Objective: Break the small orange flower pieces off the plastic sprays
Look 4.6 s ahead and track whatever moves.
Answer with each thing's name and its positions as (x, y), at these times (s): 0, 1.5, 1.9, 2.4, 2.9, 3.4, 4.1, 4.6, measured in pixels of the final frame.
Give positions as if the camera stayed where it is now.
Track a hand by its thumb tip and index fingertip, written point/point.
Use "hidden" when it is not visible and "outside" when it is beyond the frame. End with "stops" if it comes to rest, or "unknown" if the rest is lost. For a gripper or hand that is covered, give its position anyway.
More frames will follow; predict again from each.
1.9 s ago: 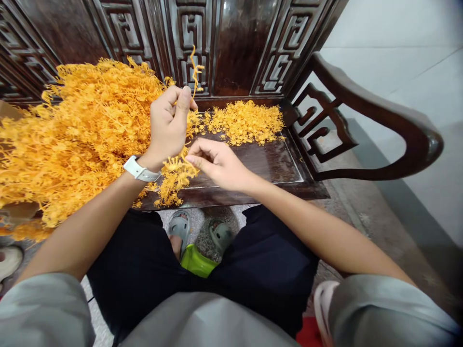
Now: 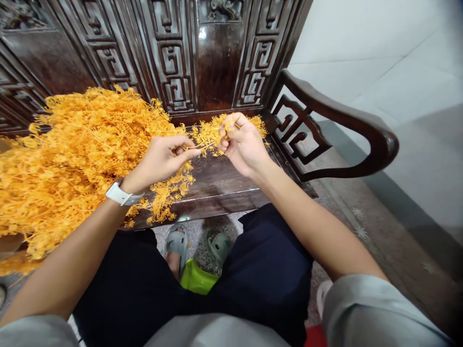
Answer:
orange plastic flower spray: (205, 143) (186, 144) (158, 143) (168, 157) (178, 162) (157, 143) (205, 162) (154, 155)
left hand: (203, 156)/(193, 157) (185, 158)/(168, 158) (165, 141)/(150, 149) (171, 137)/(159, 148) (178, 139)/(161, 144) (156, 120)/(142, 131) (205, 148)/(197, 157) (150, 114)/(141, 131)
right hand: (219, 117)/(226, 126) (210, 114)/(215, 130) (213, 169)/(212, 171) (214, 124)/(209, 131) (187, 208)/(200, 210) (206, 146)/(203, 148) (220, 132)/(224, 152) (223, 234)/(240, 257)

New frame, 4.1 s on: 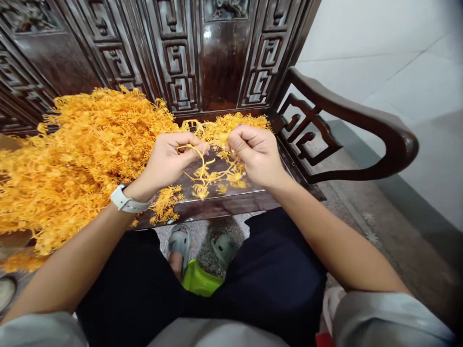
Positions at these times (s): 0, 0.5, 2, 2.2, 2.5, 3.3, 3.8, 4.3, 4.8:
orange plastic flower spray: (210, 162) (158, 155) (152, 136) (77, 124) (100, 136) (182, 169) (174, 151) (126, 143) (178, 145)
small orange flower piece: hidden hidden (243, 160) (279, 164) (272, 60) hidden hidden hidden hidden
left hand: (210, 148)/(201, 157) (154, 114)/(145, 131) (104, 97)/(100, 109) (56, 93)/(68, 107) (82, 93)/(98, 113) (182, 109)/(179, 131) (145, 104)/(141, 119) (105, 108)/(106, 119) (168, 102)/(165, 122)
right hand: (225, 131)/(230, 152) (229, 240)/(247, 264) (256, 147)/(259, 159) (257, 180)/(257, 180) (256, 109)/(237, 130) (176, 175)/(182, 170) (200, 154)/(205, 149) (237, 115)/(217, 143) (182, 167)/(190, 147)

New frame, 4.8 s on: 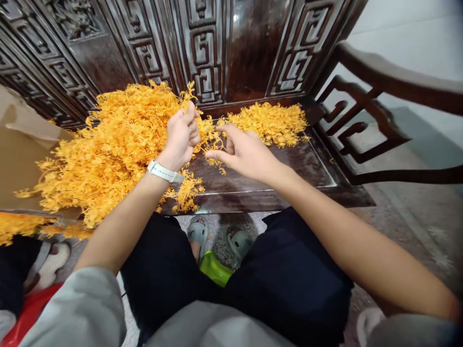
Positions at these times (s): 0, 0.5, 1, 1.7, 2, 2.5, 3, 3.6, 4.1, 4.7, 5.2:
orange plastic flower spray: (201, 135) (187, 142) (151, 126) (212, 145) (211, 141) (205, 131) (191, 138) (180, 133) (216, 142) (203, 136) (229, 126)
left hand: (195, 89)/(189, 111) (166, 99)/(162, 113) (134, 101)/(136, 108) (206, 96)/(199, 115) (200, 97)/(193, 116) (189, 97)/(181, 114) (176, 107)/(169, 121) (167, 100)/(165, 114) (218, 96)/(215, 110) (193, 81)/(193, 99) (204, 104)/(205, 111)
right hand: (205, 157)/(213, 137) (208, 158)/(218, 166) (262, 256)/(256, 248) unknown

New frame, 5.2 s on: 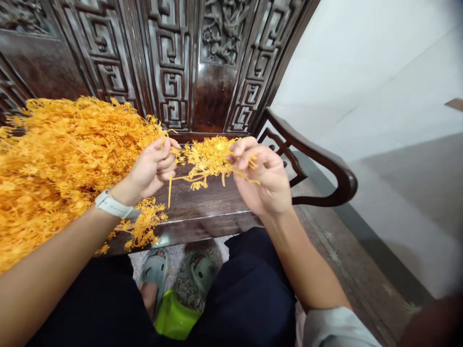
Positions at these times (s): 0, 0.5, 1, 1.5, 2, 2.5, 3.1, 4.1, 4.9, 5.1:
orange plastic flower spray: (197, 166) (181, 159) (196, 173) (214, 170) (206, 162) (207, 173) (198, 168) (197, 160) (183, 151) (196, 166)
left hand: (174, 139)/(174, 146) (172, 138)/(173, 144) (196, 139)/(196, 149) (224, 177)/(212, 170) (213, 162)/(203, 168) (212, 162)/(200, 172) (191, 159)/(182, 158) (194, 153)/(185, 162) (178, 141)/(181, 150) (197, 154)/(194, 165)
right hand: (258, 159)/(245, 170) (223, 151)/(222, 166) (197, 181)/(204, 178) (227, 159)/(229, 156) (218, 171)/(216, 159) (210, 176)/(215, 176) (252, 150)/(254, 152) (204, 167)/(203, 176) (264, 139)/(243, 152) (248, 144)/(236, 151)

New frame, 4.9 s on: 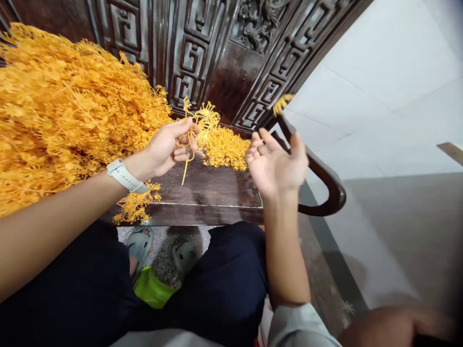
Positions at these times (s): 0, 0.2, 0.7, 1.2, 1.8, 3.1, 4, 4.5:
orange plastic flower spray: (197, 131) (209, 150) (210, 149) (216, 161) (216, 166) (185, 159) (192, 186) (174, 176)
left hand: (194, 118)/(195, 130) (213, 137)/(208, 148) (212, 132)/(201, 148) (222, 153)/(206, 168) (216, 171)/(200, 186) (189, 155)/(168, 169) (213, 168)/(186, 183) (183, 168)/(161, 178)
right hand: (288, 137)/(261, 146) (264, 140)/(250, 144) (263, 141)/(260, 155) (249, 138)/(254, 145) (251, 138)/(260, 146) (245, 134)/(238, 140) (272, 137)/(277, 146) (242, 150)/(231, 155)

